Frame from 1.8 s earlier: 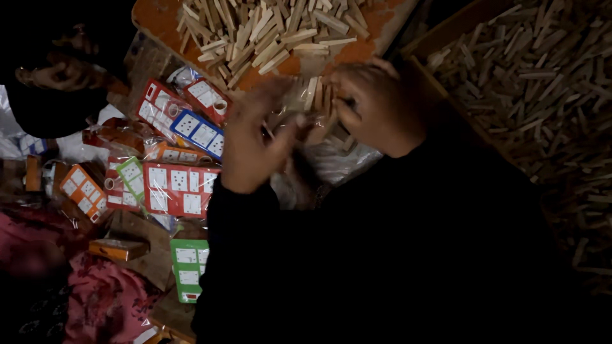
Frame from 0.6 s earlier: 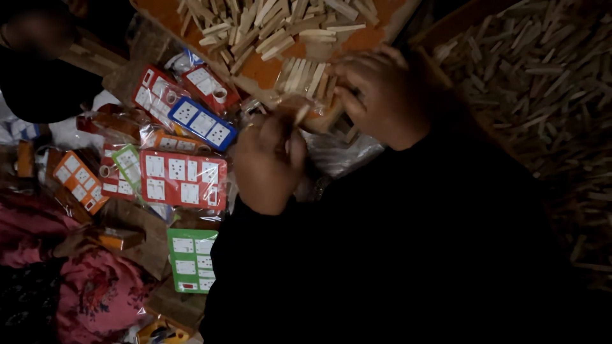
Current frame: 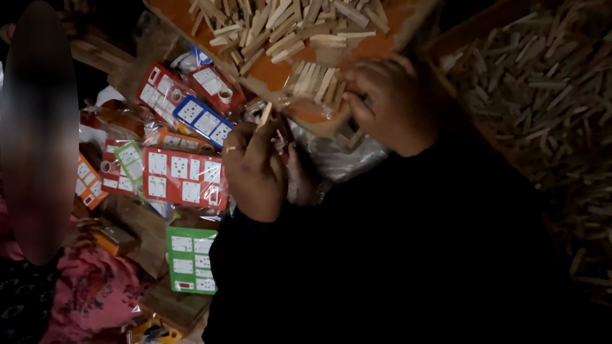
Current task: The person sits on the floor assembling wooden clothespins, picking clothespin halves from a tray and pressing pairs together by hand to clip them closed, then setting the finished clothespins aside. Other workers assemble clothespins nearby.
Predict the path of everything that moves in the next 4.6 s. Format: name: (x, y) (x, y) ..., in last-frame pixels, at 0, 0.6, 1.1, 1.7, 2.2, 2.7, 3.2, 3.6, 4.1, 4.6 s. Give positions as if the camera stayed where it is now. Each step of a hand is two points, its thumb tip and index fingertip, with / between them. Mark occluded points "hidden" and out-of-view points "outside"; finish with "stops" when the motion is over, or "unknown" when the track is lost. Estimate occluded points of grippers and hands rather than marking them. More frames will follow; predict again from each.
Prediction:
pale wooden stick: (265, 115) (296, 97) (276, 134) (360, 130) (349, 131) (348, 131) (349, 131) (348, 132) (347, 132) (349, 140)
left hand: (274, 147)/(274, 123) (312, 120)/(306, 110) (278, 150)/(269, 135) (298, 125)/(291, 107) (317, 120)/(305, 106) (313, 113)/(307, 101) (313, 119)/(305, 109) (320, 117)/(318, 109) (318, 132)/(309, 133) (336, 176)/(326, 159)
right hand: (350, 95)/(346, 78) (348, 96)/(347, 78) (337, 115)/(344, 96) (363, 140)/(364, 125) (353, 140)/(356, 125) (350, 139)/(354, 126) (351, 142)/(357, 127) (351, 141)/(355, 128) (352, 142)/(361, 129) (348, 151)/(343, 135)

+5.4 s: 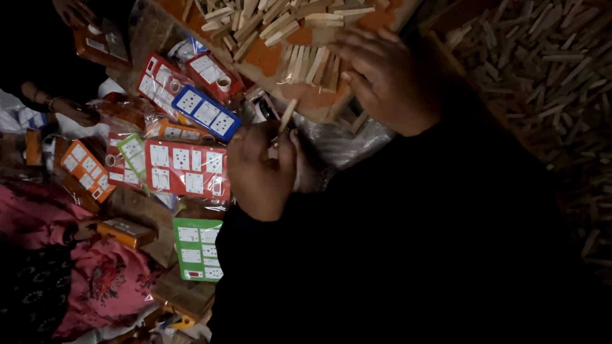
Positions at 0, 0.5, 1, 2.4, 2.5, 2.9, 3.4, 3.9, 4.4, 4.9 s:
clear plastic pouch of wooden sticks: (308, 71) (306, 69) (306, 67) (306, 63) (306, 63) (310, 63) (316, 60) (323, 60) stops
pale wooden stick: (287, 116) (316, 102) (314, 100) (321, 90) (322, 85) (331, 75) (337, 58) stops
left hand: (286, 133)/(277, 126) (310, 119)/(301, 114) (307, 118)/(299, 116) (316, 107)/(308, 99) (320, 103)/(311, 97) (321, 100)/(311, 91) (328, 82)/(318, 60) (318, 81)/(321, 62) (333, 77)/(321, 64) (320, 84)/(316, 65)
right hand: (345, 72)/(333, 44) (337, 83)/(330, 59) (338, 82)/(332, 64) (329, 96)/(339, 93) (329, 95)/(339, 91) (335, 96)/(344, 92) (337, 97)/(346, 92) (346, 95)/(356, 88) (351, 92)/(362, 87) (356, 88)/(362, 87)

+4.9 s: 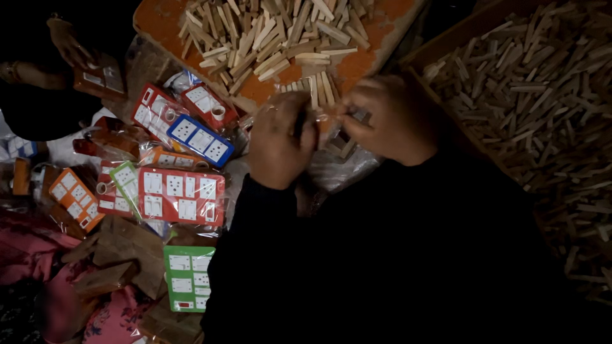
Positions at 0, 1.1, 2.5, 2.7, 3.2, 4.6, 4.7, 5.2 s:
clear plastic pouch of wooden sticks: (312, 94) (335, 71) (343, 72) (343, 72) (357, 76) (317, 101) stops
left hand: (310, 115)/(305, 99) (349, 118)/(337, 94) (130, 257)/(134, 222) (109, 238)/(128, 180) (53, 288)/(44, 232) (302, 119)/(291, 113) (294, 124)/(283, 117) (320, 119)/(300, 124)
right hand: (343, 118)/(348, 118) (349, 83)/(354, 76) unknown

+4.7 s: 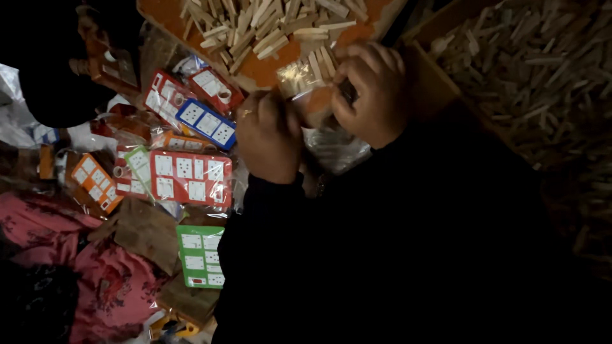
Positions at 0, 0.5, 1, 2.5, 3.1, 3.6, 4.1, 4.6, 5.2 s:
clear plastic pouch of wooden sticks: (308, 75) (307, 74) (305, 74) (305, 71) (296, 75) (295, 69) (300, 71) (299, 71) (310, 70)
pale wooden stick: hidden hidden hidden hidden hidden hidden hidden (268, 49) (281, 157)
left hand: (288, 100)/(277, 92) (313, 93)/(293, 99) (306, 100)/(281, 100) (285, 99)/(276, 95) (292, 106)/(275, 89) (300, 84)/(295, 78) (266, 69)/(262, 57) (264, 57)/(255, 44) (278, 162)/(265, 147)
right hand: (341, 85)/(344, 79) (330, 85)/(342, 83) (327, 87)/(340, 84) (314, 101)/(333, 75) (317, 78)/(323, 74) (321, 75)/(325, 71) (318, 75)/(322, 73) (317, 79)/(321, 72) (298, 178)/(295, 158)

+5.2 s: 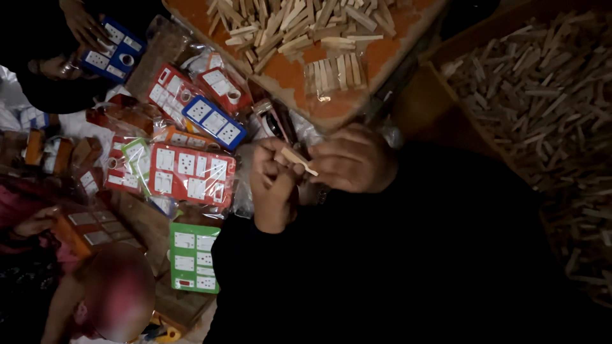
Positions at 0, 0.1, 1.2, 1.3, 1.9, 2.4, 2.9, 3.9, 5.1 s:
pale wooden stick: (297, 160) (297, 162) (329, 93) (330, 91) (330, 83) hidden hidden hidden hidden
pale wooden stick: hidden hidden hidden hidden hidden hidden hidden (289, 90) (328, 88)
left hand: (293, 164)/(282, 148) (293, 165)/(282, 151) (330, 112)/(324, 104) (333, 110)/(326, 102) (331, 109)/(323, 96) (327, 98)/(328, 78) (337, 91)/(332, 75) (276, 100)/(274, 91) (325, 101)/(316, 89)
right hand: (312, 182)/(312, 162) (313, 179)/(312, 164) (344, 98)/(355, 82) (346, 95)/(356, 81) (351, 89)/(356, 86) (350, 89)/(357, 86) (352, 90)/(354, 86) (346, 96)/(353, 89) (344, 95)/(351, 94)

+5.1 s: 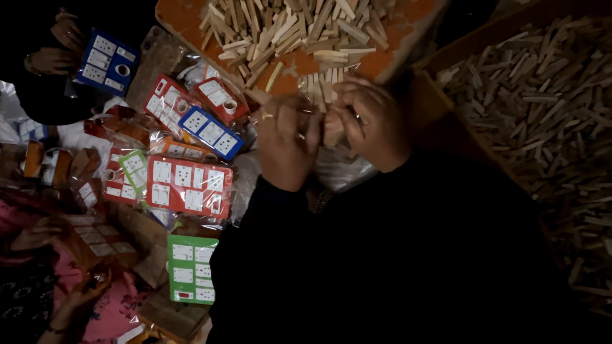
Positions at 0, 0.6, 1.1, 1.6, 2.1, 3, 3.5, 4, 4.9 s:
pale wooden stick: (274, 76) (274, 76) (182, 101) (101, 122) (169, 122) (308, 122) (310, 101) (311, 100) hidden
left hand: (318, 113)/(308, 102) (320, 103)/(316, 93) (280, 73)/(272, 61) (96, 118)/(102, 118) outside (314, 138)/(305, 144) (317, 125)/(311, 123) (309, 118)/(304, 95) (262, 73)/(256, 65)

